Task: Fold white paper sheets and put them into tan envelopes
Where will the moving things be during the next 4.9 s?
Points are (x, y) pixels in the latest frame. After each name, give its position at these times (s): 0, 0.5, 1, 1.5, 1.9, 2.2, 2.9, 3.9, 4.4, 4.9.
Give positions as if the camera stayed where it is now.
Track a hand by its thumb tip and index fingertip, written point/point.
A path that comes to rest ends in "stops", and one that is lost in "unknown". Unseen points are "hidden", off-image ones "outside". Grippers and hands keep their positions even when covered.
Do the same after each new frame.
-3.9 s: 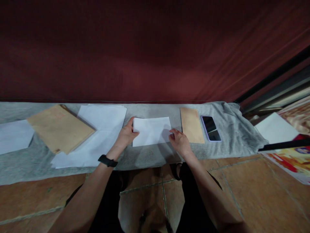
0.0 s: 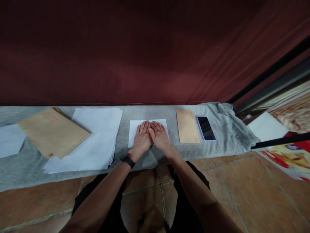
left hand: (150, 134)/(150, 124) (145, 130)/(143, 121) (141, 131)/(136, 122) (138, 132)/(131, 124) (149, 143)/(149, 132) (144, 140)/(139, 129) (147, 136)/(145, 126) (142, 129)/(138, 121) (136, 129)/(131, 121) (136, 130)/(133, 124)
right hand: (150, 129)/(150, 124) (149, 128)/(152, 121) (156, 129)/(161, 121) (163, 130)/(167, 122) (151, 139)/(152, 129) (157, 137)/(160, 127) (157, 133)/(158, 125) (154, 128)/(160, 120) (159, 129)/(165, 121) (160, 130)/(166, 121)

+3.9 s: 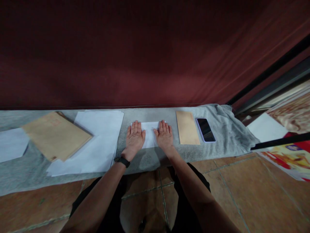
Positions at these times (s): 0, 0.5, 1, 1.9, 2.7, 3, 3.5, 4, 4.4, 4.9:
folded white paper sheet: (149, 135) (149, 135) (149, 134) (149, 133) (153, 134) (153, 133) (153, 129) (153, 128) (153, 129) (154, 125)
left hand: (143, 131)/(139, 123) (137, 131)/(132, 123) (137, 132)/(134, 126) (146, 147)/(152, 145) (136, 141)/(143, 138) (140, 139)/(142, 138) (143, 135)/(141, 139) (145, 133)/(141, 139) (144, 133)/(141, 138) (144, 129)/(144, 131)
right hand: (155, 130)/(160, 122) (160, 131)/(166, 123) (160, 132)/(166, 124) (163, 136)/(156, 127) (163, 142)/(157, 138) (163, 139)/(158, 135) (164, 135)/(163, 137) (165, 134)/(166, 137) (165, 135)/(166, 137) (165, 132)/(165, 134)

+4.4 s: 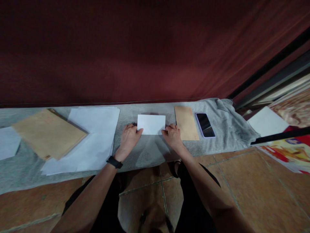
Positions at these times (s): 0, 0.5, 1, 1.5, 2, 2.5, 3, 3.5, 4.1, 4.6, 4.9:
folded white paper sheet: (151, 125) (152, 121) (152, 126) (147, 130) (148, 132) (148, 132) (148, 128) stops
left hand: (142, 130)/(139, 135) (141, 126)/(141, 128) (143, 126)/(141, 125) (141, 131)/(138, 129) (134, 129)/(134, 124) (139, 147)/(142, 142) (137, 133)/(135, 139) (137, 132)/(135, 136) (136, 130)/(134, 134) (146, 130)/(145, 122) (149, 131)/(143, 122)
right hand: (163, 131)/(165, 134) (163, 128)/(163, 130) (167, 122)/(167, 125) (165, 135)/(156, 128) (160, 141)/(152, 135) (160, 142)/(155, 139) (159, 130)/(160, 133) (158, 127)/(161, 130) (158, 125)/(162, 124) (147, 133)/(146, 124) (149, 131)/(149, 122)

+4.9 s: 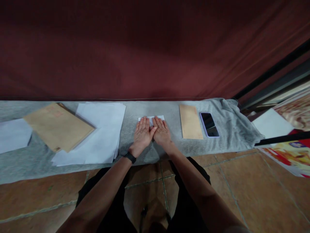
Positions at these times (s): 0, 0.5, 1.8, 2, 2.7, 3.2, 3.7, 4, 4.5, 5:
left hand: (154, 128)/(148, 119) (147, 127)/(140, 118) (145, 134)/(141, 123) (141, 132)/(137, 121) (155, 128)/(154, 119) (150, 127)/(149, 118) (145, 125)/(140, 117) (144, 125)/(141, 117) (143, 125)/(139, 118) (144, 116)/(146, 117)
right hand: (153, 128)/(153, 120) (160, 126)/(163, 118) (158, 135)/(161, 124) (160, 134)/(163, 124) (161, 129)/(162, 122) (151, 126)/(154, 119) (158, 125)/(162, 117) (161, 125)/(164, 117) (161, 125)/(163, 118) (152, 128)/(149, 118)

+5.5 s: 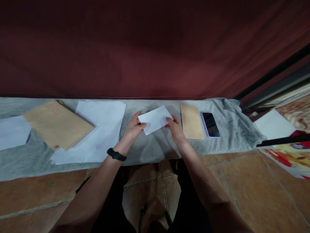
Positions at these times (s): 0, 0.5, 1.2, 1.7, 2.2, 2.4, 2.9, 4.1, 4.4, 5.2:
folded white paper sheet: (155, 120) (153, 126) stops
left hand: (147, 125)/(142, 112) (142, 126)/(144, 115) (156, 138)/(158, 126) (152, 135)/(150, 124) (143, 131)/(138, 120) (150, 131)/(148, 120) (153, 129)/(153, 120) (151, 127)/(147, 118) (164, 140)/(165, 129) (165, 137)/(168, 130)
right hand: (167, 118)/(165, 116) (167, 127)/(165, 121) (151, 132)/(151, 124) (156, 136)/(159, 125) (163, 132)/(166, 124) (160, 128)/(162, 121) (154, 125)/(156, 119) (163, 126)/(165, 118) (166, 126)/(165, 119) (169, 128)/(168, 117)

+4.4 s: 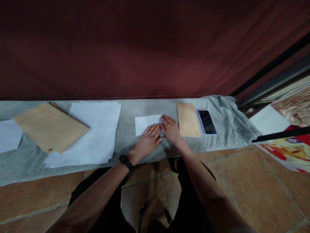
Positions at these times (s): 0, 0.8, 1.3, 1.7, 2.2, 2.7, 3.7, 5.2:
folded white paper sheet: (148, 125) (149, 125) (149, 125) (149, 125) (149, 124) (149, 125) (144, 115) (151, 128)
left hand: (161, 139)/(161, 128) (162, 136)/(164, 129) (163, 131)/(164, 123) (162, 125)/(162, 117) (150, 123)/(148, 114) (146, 126)/(138, 117) unknown
right hand: (162, 125)/(161, 118) (166, 127)/(165, 116) (165, 129)/(164, 118) (164, 129)/(164, 117) (163, 129)/(165, 117) (164, 125)/(164, 119) (158, 118)/(158, 116) (149, 133)/(148, 123)

